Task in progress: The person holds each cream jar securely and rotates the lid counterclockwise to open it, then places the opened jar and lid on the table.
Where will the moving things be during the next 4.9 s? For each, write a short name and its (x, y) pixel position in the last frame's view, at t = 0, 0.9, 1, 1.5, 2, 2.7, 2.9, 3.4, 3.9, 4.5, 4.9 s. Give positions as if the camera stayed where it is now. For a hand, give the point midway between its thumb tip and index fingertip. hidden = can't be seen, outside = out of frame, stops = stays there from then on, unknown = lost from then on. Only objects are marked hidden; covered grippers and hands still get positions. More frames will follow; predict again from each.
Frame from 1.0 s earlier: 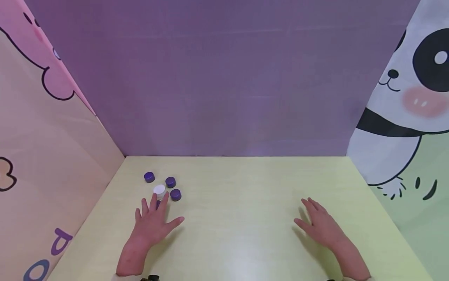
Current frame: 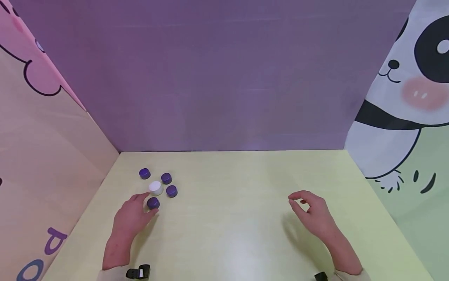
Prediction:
small purple cream jar: (154, 205) (154, 205) (154, 205) (153, 205) (150, 205) (162, 199) (169, 196) (181, 190) (191, 186) (203, 184) (214, 182)
purple jar lid with white liner: (153, 202) (153, 202) (153, 202) (153, 202) (149, 202) (162, 195) (168, 193) (180, 187) (191, 183) (203, 181) (214, 180)
left hand: (149, 201) (150, 202) (150, 203) (150, 203) (148, 203) (160, 195) (166, 193) (178, 188) (188, 185) (199, 182) (209, 181)
right hand: (281, 199) (266, 193) (264, 192) (257, 189) (256, 184) (254, 182) (253, 182) (252, 182) (242, 183) (235, 183) (237, 182)

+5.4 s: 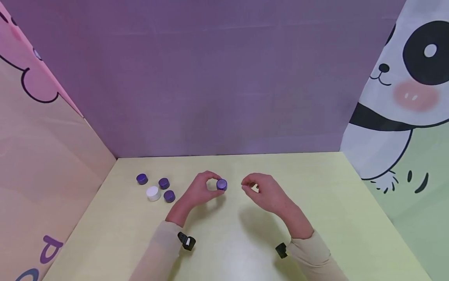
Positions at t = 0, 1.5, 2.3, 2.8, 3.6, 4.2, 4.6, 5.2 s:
small purple cream jar: (222, 187) (231, 190) (230, 194) (230, 194) (234, 199) (234, 200) stops
purple jar lid with white liner: (222, 184) (232, 188) (235, 193) (235, 193) (239, 198) (239, 198) (237, 200) (237, 202)
left hand: (217, 185) (226, 188) (226, 192) (227, 193) (231, 198) (230, 199) (228, 202) (228, 205)
right hand: (235, 186) (232, 190) (233, 193) (235, 194) (233, 198) (231, 200) stops

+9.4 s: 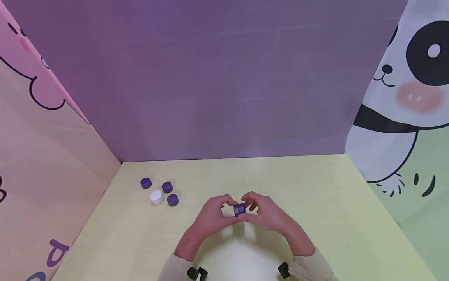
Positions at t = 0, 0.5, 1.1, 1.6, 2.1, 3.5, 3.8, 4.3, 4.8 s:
purple jar lid with white liner: (243, 208) (244, 209) (243, 211) (243, 211) (243, 211) (246, 208) (247, 209) (247, 208) (251, 203)
right hand: (233, 207) (240, 207) (235, 212) (238, 203) (237, 210) (237, 208) (239, 209) (240, 209) (243, 204)

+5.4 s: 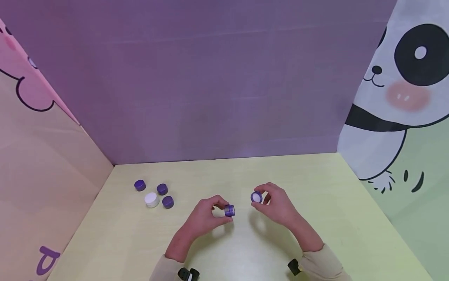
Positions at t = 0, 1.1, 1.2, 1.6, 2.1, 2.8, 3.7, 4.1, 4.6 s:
purple jar lid with white liner: (257, 197) (268, 189) (267, 189) (268, 186) (271, 181) (278, 172) stops
right hand: (246, 197) (259, 190) (260, 189) (261, 187) (263, 182) (270, 172) stops

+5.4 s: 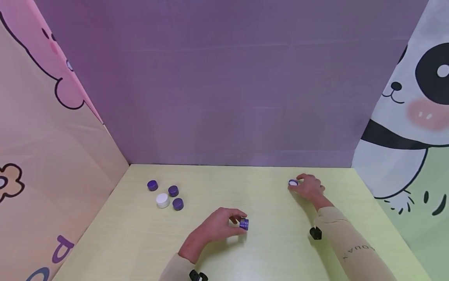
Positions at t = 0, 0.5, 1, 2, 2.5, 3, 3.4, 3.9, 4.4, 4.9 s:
small purple cream jar: (244, 224) (241, 223) (238, 222) (235, 210) (233, 206) (231, 197) (231, 192) (234, 186) (234, 179) (235, 177)
left hand: (239, 222) (237, 223) (234, 222) (231, 210) (228, 206) (227, 196) (227, 192) (230, 186) (230, 179) (230, 176)
right hand: (285, 182) (285, 182) (280, 194) (277, 215) (275, 228) (260, 231) (260, 235) (256, 238) (252, 236) (252, 244)

